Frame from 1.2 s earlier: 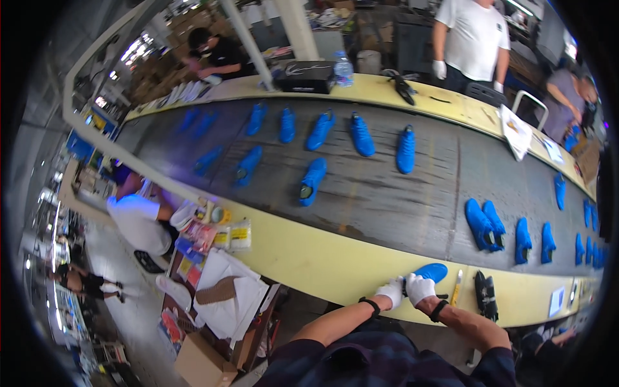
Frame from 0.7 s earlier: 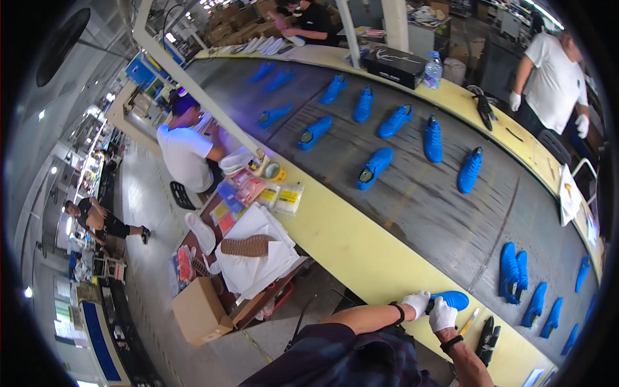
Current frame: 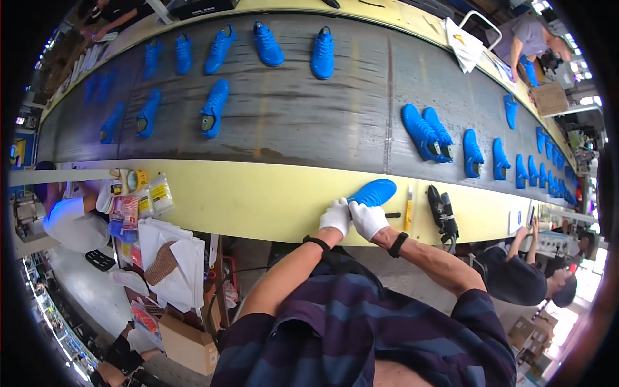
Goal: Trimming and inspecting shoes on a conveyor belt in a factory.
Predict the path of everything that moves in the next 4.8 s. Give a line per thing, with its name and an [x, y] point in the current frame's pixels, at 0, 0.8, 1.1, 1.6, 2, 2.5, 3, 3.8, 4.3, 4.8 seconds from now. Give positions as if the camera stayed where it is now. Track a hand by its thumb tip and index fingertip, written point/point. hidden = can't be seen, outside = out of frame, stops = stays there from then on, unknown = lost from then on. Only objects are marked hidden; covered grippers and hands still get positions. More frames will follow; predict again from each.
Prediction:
blue sneaker: [370, 195] [370, 199] [371, 202] [365, 222] [380, 220] [396, 221] [394, 223] [367, 204] [322, 153] [286, 112]
black handheld electric trimmer: [442, 212] [442, 212] [442, 212] [442, 212] [447, 214] [436, 244] [435, 240] [429, 247] [452, 218] [453, 221]
left hand: [347, 214]/[341, 206] [350, 220]/[344, 210] [355, 201]/[343, 200] [369, 205]/[371, 222] [376, 197]/[389, 211] [391, 203]/[405, 214] [390, 200]/[402, 214] [353, 196]/[373, 207] [304, 145]/[330, 156] [276, 151]/[288, 146]
right hand: [355, 214]/[356, 209] [372, 221]/[371, 212] [365, 223]/[364, 219] [370, 237]/[365, 240] [440, 206]/[450, 202] [433, 252]/[439, 244] [435, 240]/[435, 239] [428, 246]/[430, 245] [447, 211]/[452, 210] [440, 182]/[448, 174]

